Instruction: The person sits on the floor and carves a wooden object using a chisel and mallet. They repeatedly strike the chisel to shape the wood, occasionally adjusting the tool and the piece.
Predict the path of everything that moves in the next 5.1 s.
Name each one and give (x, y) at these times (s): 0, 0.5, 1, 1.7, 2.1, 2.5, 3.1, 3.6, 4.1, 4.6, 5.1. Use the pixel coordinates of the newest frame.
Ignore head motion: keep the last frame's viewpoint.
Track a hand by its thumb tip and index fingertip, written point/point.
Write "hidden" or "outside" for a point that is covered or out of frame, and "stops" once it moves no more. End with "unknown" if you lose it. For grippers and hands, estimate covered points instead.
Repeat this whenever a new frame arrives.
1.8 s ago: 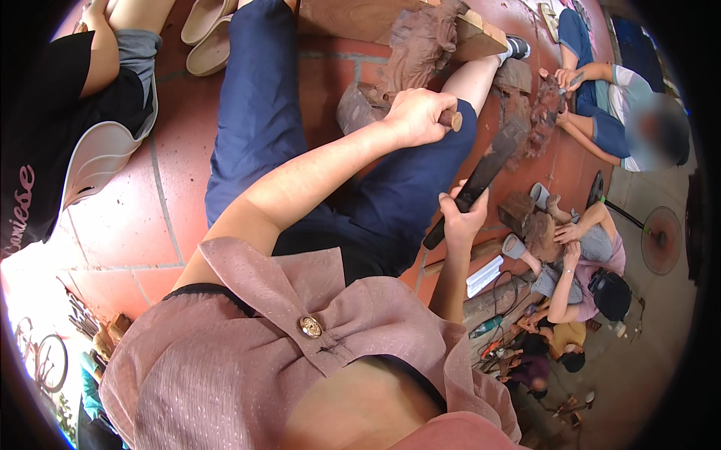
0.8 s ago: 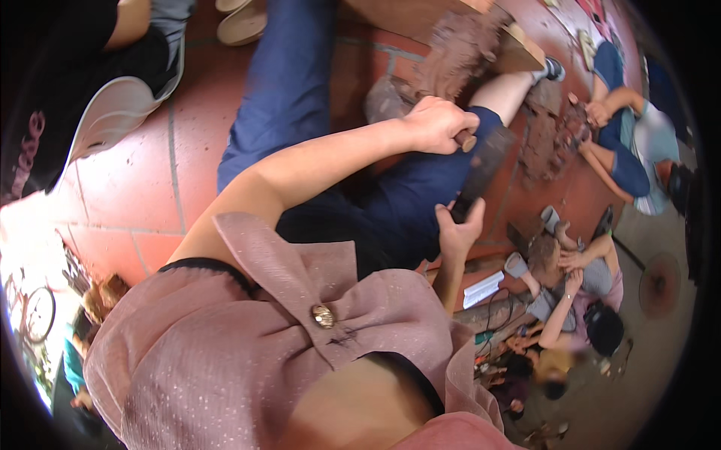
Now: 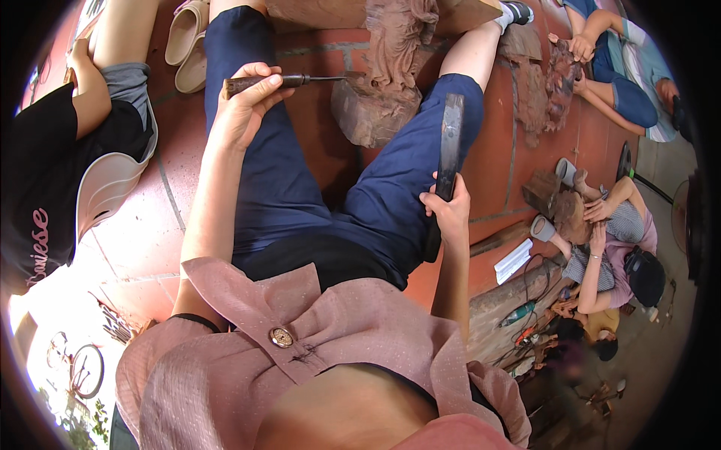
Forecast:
wood-handled chisel: (287, 81) (321, 99) (335, 106) (352, 95) (355, 88) (378, 88) (297, 61) (354, 52) (351, 97) (336, 106) (286, 75)
dark flat wooden mallet: (446, 174) (445, 173) (442, 171) (446, 155) (478, 109) (476, 113) (456, 167) (452, 160) stops
left hand: (273, 77)/(269, 70) (336, 102)/(331, 92) (362, 106)/(357, 96) (370, 92)/(362, 92) (376, 92)/(369, 91) (388, 95)/(381, 95) (301, 53)/(301, 46) (374, 71)/(372, 64) (371, 99)/(369, 92) (350, 111)/(352, 98) (289, 73)/(287, 60)
right hand: (424, 194)/(436, 175) (423, 193)/(434, 175) (422, 191)/(433, 174) (426, 187)/(439, 163) (448, 140)/(453, 121) (448, 133)/(448, 113) (436, 174)/(441, 157) (437, 162)/(438, 148) stops

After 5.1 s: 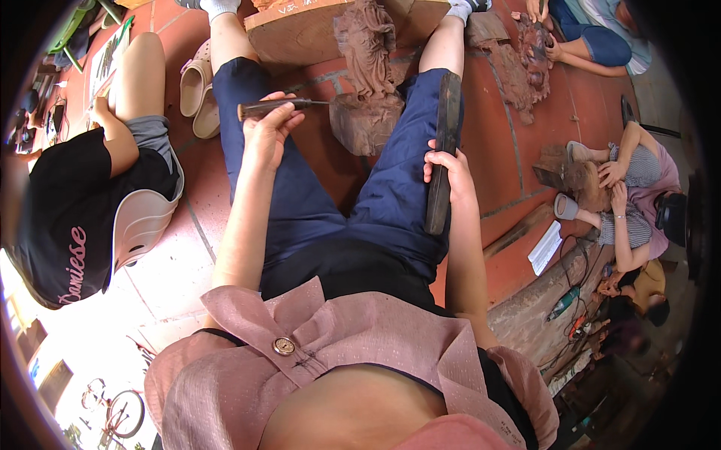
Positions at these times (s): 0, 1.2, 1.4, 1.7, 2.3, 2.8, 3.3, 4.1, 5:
wood-handled chisel: (284, 106) (362, 89) (366, 86) (372, 83) (444, 113) (423, 98) (420, 87) (422, 82) (414, 77)
dark flat wooden mallet: (444, 151) (431, 103) (419, 114) (430, 91) (466, 166) (470, 181) (485, 162) (491, 138) (490, 141)
left hand: (285, 103)/(282, 94) (378, 96)/(378, 78) (382, 91)/(386, 76) (390, 90)/(388, 77) (452, 130)/(465, 109) (464, 111)/(461, 100) (460, 91)/(444, 89) (453, 84)/(454, 79) (446, 78)/(441, 77)
right hand: (431, 155)/(429, 143) (446, 150)/(461, 125) (448, 144)/(460, 119) (451, 137)/(461, 112) (459, 171)/(456, 149) (464, 182)/(459, 171) (463, 181)/(472, 161) (472, 158)/(486, 137) (464, 160)/(478, 140)

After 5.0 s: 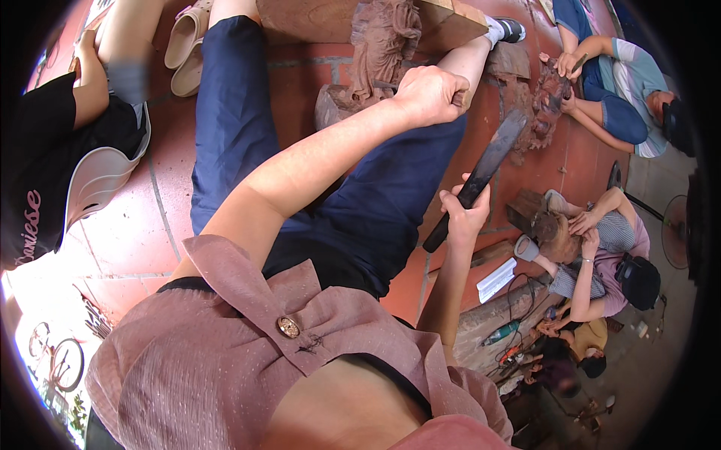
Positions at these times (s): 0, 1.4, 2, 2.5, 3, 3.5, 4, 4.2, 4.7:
wood-handled chisel: (424, 92) (435, 106) (418, 92) (425, 96) (414, 100) (418, 111) (415, 101) (413, 97) (408, 97)
dark flat wooden mallet: (478, 180) (457, 181) (483, 177) (454, 180) (469, 179) (460, 180) (457, 186) (457, 182) (447, 172)
left hand: (457, 104)/(451, 102) (465, 118)/(464, 119) (450, 103)/(447, 103) (453, 111)/(448, 108) (447, 117)/(428, 109) (446, 132)/(431, 124) (444, 126)/(433, 120) (441, 121)/(432, 114) (438, 119)/(418, 109)
right hand: (445, 191)/(466, 176) (429, 190)/(446, 178) (441, 184)/(460, 172) (427, 195)/(444, 184) (434, 193)/(454, 188) (428, 198)/(446, 191) (422, 204)/(440, 196) (422, 202)/(441, 197) (427, 191)/(448, 179)

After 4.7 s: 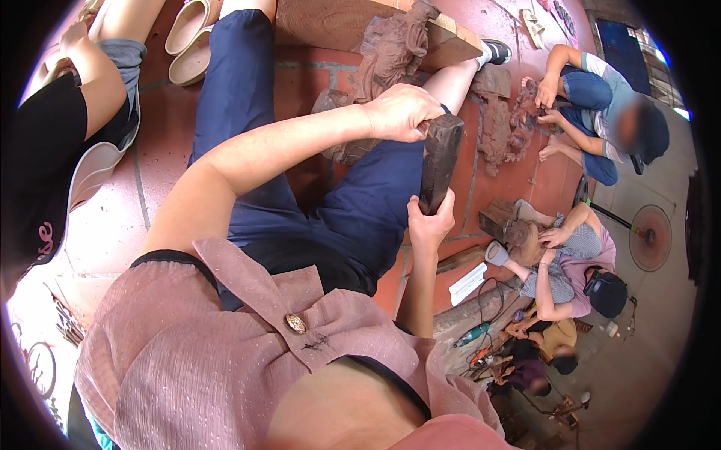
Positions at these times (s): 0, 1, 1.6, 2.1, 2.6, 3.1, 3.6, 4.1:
wood-handled chisel: (410, 110) (383, 140) (405, 116) (415, 100) (416, 103) (417, 95) (417, 97) (417, 102)
dark flat wooden mallet: (435, 180) (425, 186) (426, 181) (438, 178) (453, 167) (464, 167) (465, 164) (459, 170)
left hand: (435, 133)/(419, 122) (402, 154)/(406, 147) (421, 131)/(419, 127) (431, 116)/(427, 115) (432, 116)/(428, 113) (433, 109)/(431, 106) (435, 111)/(429, 108) (431, 118)/(426, 116)
right hand: (416, 197)/(435, 187) (403, 203)/(420, 196) (403, 200)/(419, 194) (409, 193)/(427, 190) (424, 177)/(445, 170) (426, 176)/(446, 174) (425, 174)/(447, 170) (421, 180)/(443, 172)

